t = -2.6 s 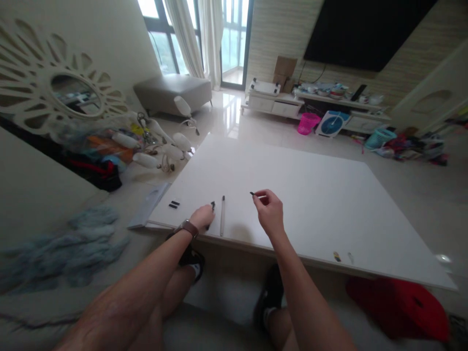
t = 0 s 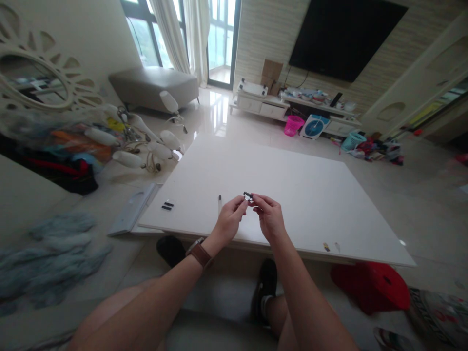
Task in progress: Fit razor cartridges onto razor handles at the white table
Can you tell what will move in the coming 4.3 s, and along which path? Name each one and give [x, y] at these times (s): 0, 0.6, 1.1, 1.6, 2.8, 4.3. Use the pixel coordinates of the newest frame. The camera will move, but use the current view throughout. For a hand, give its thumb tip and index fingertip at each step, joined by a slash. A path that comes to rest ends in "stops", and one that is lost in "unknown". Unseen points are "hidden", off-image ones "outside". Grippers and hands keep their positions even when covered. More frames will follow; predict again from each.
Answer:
right hand: [253, 196]/[252, 195] [256, 199]/[252, 195] [254, 198]/[251, 195] [254, 198]/[254, 198] [253, 201]/[252, 197] [245, 205]/[245, 203]

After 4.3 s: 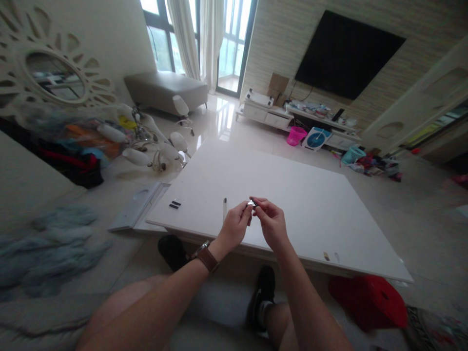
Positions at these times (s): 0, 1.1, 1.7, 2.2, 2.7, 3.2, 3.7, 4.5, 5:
silver and black razor handle: [249, 206] [252, 208] [255, 206] [253, 207] [257, 207] stops
black razor cartridge: [253, 201] [256, 205] [260, 203] [258, 203] [261, 202] stops
right hand: [254, 208]/[254, 206] [258, 211]/[257, 209] [261, 207]/[262, 199] [260, 209]/[260, 202] [264, 209]/[263, 202] [266, 206]/[262, 199] [265, 207]/[261, 200] [265, 209]/[262, 202] [269, 207]/[264, 199]

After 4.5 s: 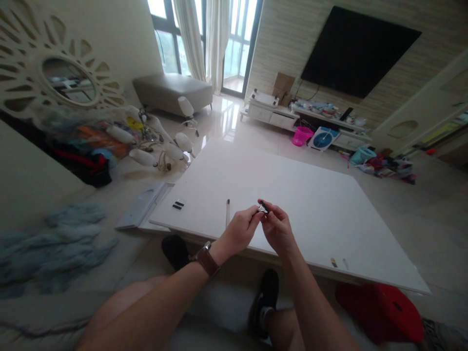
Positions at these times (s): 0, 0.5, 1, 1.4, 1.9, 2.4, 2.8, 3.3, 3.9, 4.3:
silver and black razor handle: [260, 210] [261, 209] [260, 212] [261, 214] [262, 217] [244, 216] [244, 217] [243, 218] [259, 217] [268, 224]
black razor cartridge: [263, 206] [266, 206] [266, 208] [272, 211] [277, 211] [268, 218] [265, 226] [267, 227] [275, 218] [275, 217]
left hand: [263, 213]/[258, 224] [262, 213]/[260, 222] [261, 215]/[257, 226] [262, 218]/[259, 231] [262, 220]/[261, 235] [261, 216]/[257, 222] [266, 219]/[259, 227] [264, 217]/[257, 224] [257, 215]/[262, 233] [269, 225]/[271, 246]
right hand: [268, 212]/[266, 205] [273, 210]/[268, 202] [272, 212]/[267, 204] [279, 212]/[270, 206] [285, 207]/[276, 203] [271, 210]/[264, 214] [267, 219]/[265, 226] [270, 222]/[270, 230] [275, 216]/[278, 215] [279, 219]/[282, 225]

